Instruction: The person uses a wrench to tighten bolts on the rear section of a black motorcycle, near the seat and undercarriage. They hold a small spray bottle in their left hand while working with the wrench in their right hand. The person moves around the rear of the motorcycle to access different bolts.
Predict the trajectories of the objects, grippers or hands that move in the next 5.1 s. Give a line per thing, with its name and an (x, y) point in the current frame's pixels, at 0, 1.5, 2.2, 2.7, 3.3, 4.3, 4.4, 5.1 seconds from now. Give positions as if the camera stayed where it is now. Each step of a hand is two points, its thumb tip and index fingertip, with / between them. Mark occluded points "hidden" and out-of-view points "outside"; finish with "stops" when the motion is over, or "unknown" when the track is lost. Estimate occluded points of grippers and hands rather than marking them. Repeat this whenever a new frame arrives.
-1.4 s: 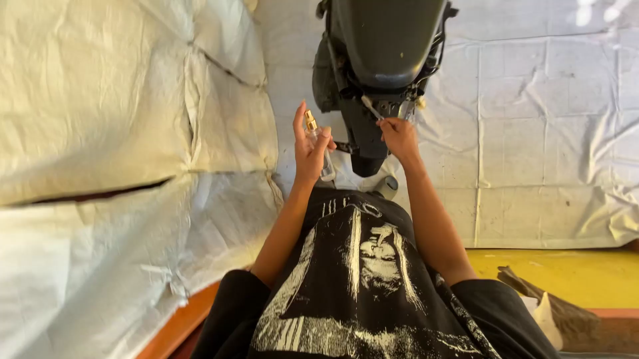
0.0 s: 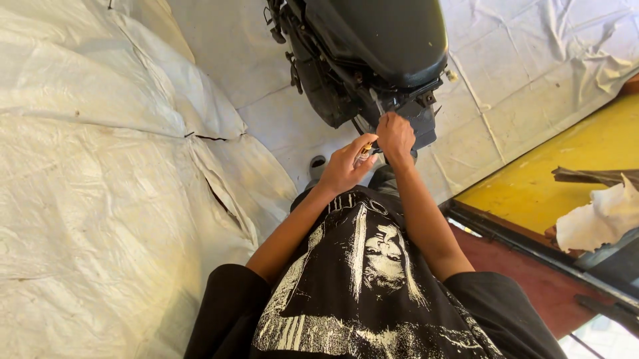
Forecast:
small clear spray bottle with gold top: (361, 158) (342, 165) (334, 168) (347, 176) (332, 166) (341, 171) (342, 170) (333, 170)
slim gray brush-like tool: (379, 107) (350, 102) (359, 99) (367, 103) (375, 109) (377, 107) (380, 104) (384, 112)
left hand: (374, 159)/(375, 136) (354, 167)/(351, 147) (346, 165)/(343, 148) (360, 177)/(362, 157) (344, 165)/(341, 149) (355, 175)/(352, 152) (354, 175)/(353, 152) (346, 173)/(347, 147)
right hand: (386, 117)/(385, 124) (350, 116)/(351, 114) (358, 112)/(350, 114) (374, 116)/(372, 122) (381, 121)/(377, 123) (384, 118)/(379, 117) (385, 114)/(381, 114) (392, 122)/(386, 125)

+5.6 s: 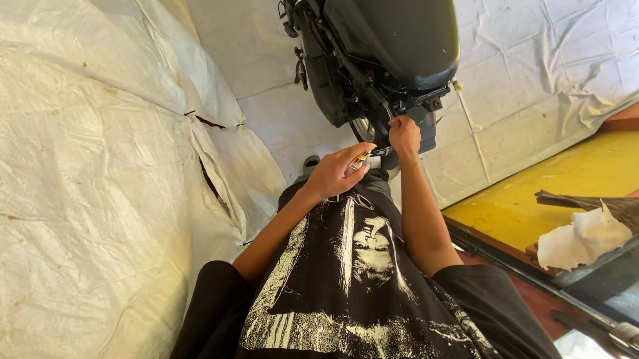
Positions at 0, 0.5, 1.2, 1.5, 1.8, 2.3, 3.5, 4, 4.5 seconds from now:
small clear spray bottle with gold top: (354, 166) (351, 162) (375, 141) (383, 134) (390, 127) (381, 131) (381, 135) (386, 141) (388, 145)
slim gray brush-like tool: (389, 113) (391, 114) (382, 115) (384, 112) (385, 115) (387, 118) (366, 113) (378, 115) (383, 115)
left hand: (367, 169)/(372, 144) (363, 166)/(370, 142) (383, 133)/(394, 118) (386, 131)/(398, 115) (394, 134)/(407, 114) (387, 134)/(396, 117) (391, 141)/(390, 117) (396, 147)/(394, 122) (399, 144)/(396, 119)
right hand: (397, 121)/(391, 123) (397, 120)/(393, 123) (387, 126)/(385, 129) (390, 123)/(387, 126) (387, 125)/(383, 125) (394, 130)/(392, 129) (370, 114)/(360, 123) (380, 120)/(368, 130) (384, 119)/(375, 124)

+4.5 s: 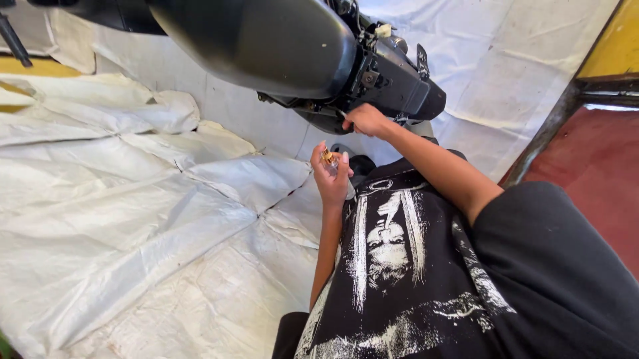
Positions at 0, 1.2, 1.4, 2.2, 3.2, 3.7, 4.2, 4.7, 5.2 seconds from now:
small clear spray bottle with gold top: (334, 168) (331, 168) (331, 170) (332, 163) (331, 158) (333, 162) (326, 166) (301, 159) (287, 153)
left hand: (344, 156)/(322, 144) (342, 156)/(320, 144) (341, 158)/(317, 147) (342, 152)/(319, 140) (340, 147)/(318, 135) (343, 149)/(321, 136) (335, 155)/(314, 144) (312, 148)/(291, 134) (299, 146)/(279, 130)
right hand: (347, 117)/(345, 127) (343, 111)/(343, 110) (348, 108)/(350, 109) (348, 118)/(344, 116) (350, 110)/(350, 113) (358, 119)/(355, 115) (353, 114)/(352, 110) (349, 122)/(347, 116) (355, 115)/(354, 112)

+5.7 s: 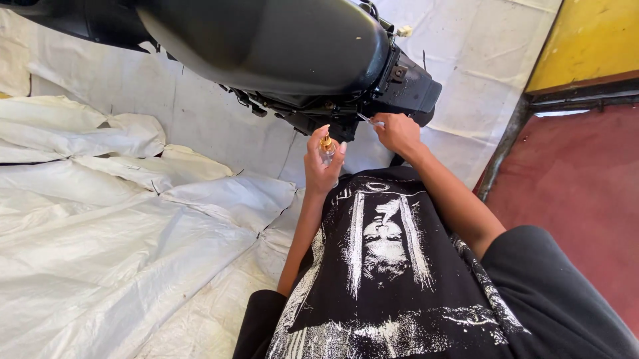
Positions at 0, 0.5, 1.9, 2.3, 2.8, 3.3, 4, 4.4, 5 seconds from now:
small clear spray bottle with gold top: (327, 154) (300, 158) (275, 170) (270, 171) (267, 174) (274, 177) stops
slim gray brush-like tool: (368, 120) (369, 121) (337, 111) (335, 113) (333, 105) (344, 111) (338, 112) stops
left hand: (344, 146)/(327, 128) (317, 154)/(300, 135) (288, 167)/(273, 147) (283, 167)/(268, 149) (280, 172)/(265, 153) (286, 174)/(272, 154) (292, 178)/(277, 156) stops
right hand: (377, 129)/(375, 125) (376, 131)/(376, 127) (341, 122)/(349, 126) (341, 126)/(347, 128) (342, 114)/(342, 116) (353, 122)/(354, 125) (349, 121)/(348, 120) stops

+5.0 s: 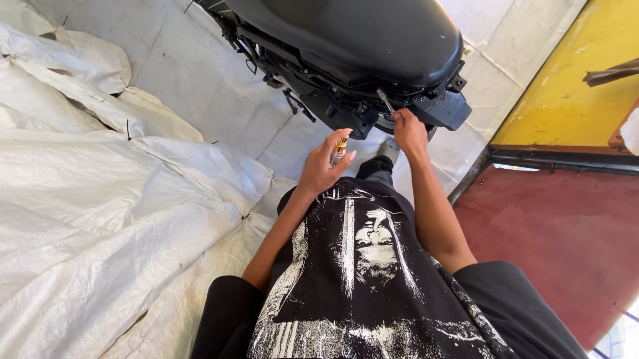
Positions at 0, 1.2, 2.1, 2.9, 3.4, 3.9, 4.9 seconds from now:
small clear spray bottle with gold top: (338, 154) (346, 149) (356, 160) (372, 155) (380, 145) (388, 149) (350, 111)
slim gray brush-like tool: (387, 104) (381, 104) (378, 102) (370, 101) (363, 102) (380, 102) (379, 106)
left hand: (352, 156)/(349, 131) (361, 146)/(360, 127) (371, 164)/(374, 144) (388, 163)/(389, 136) (396, 146)/(389, 122) (404, 146)/(397, 123) (364, 115)/(368, 89)
right hand: (398, 117)/(392, 118) (383, 117)/(382, 124) (377, 118)/(380, 123) (370, 113)/(372, 121) (369, 115)/(375, 117) (384, 115)/(387, 121) (380, 120)/(382, 127)

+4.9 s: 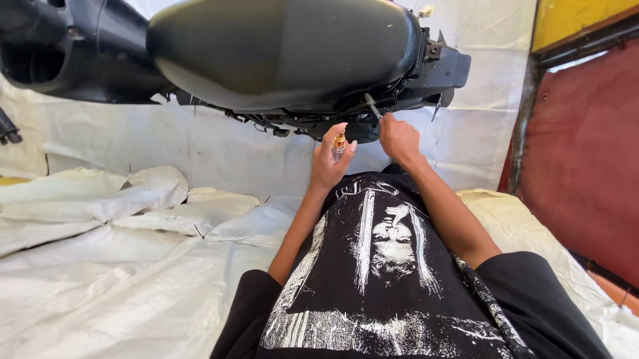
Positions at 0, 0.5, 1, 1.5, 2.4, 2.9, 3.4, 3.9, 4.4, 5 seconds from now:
small clear spray bottle with gold top: (338, 150) (313, 152) (293, 162) (286, 164) (289, 156) (299, 149) stops
slim gray brush-like tool: (375, 110) (363, 118) (367, 111) (352, 122) (374, 118) (358, 124) (373, 114) (363, 118) (354, 121) (351, 122)
left hand: (353, 145)/(344, 124) (329, 151)/(323, 129) (309, 163)/(305, 141) (301, 165)/(298, 144) (306, 157)/(302, 135) (315, 150)/(310, 128) stops
right hand: (382, 121)/(389, 126) (370, 130)/(375, 135) (368, 125)/(370, 131) (354, 136)/(359, 141) (375, 130)/(375, 133) (368, 131)/(368, 133) (379, 120)/(379, 123) (371, 126)/(369, 127) (360, 129)/(360, 129) (358, 132)/(358, 133)

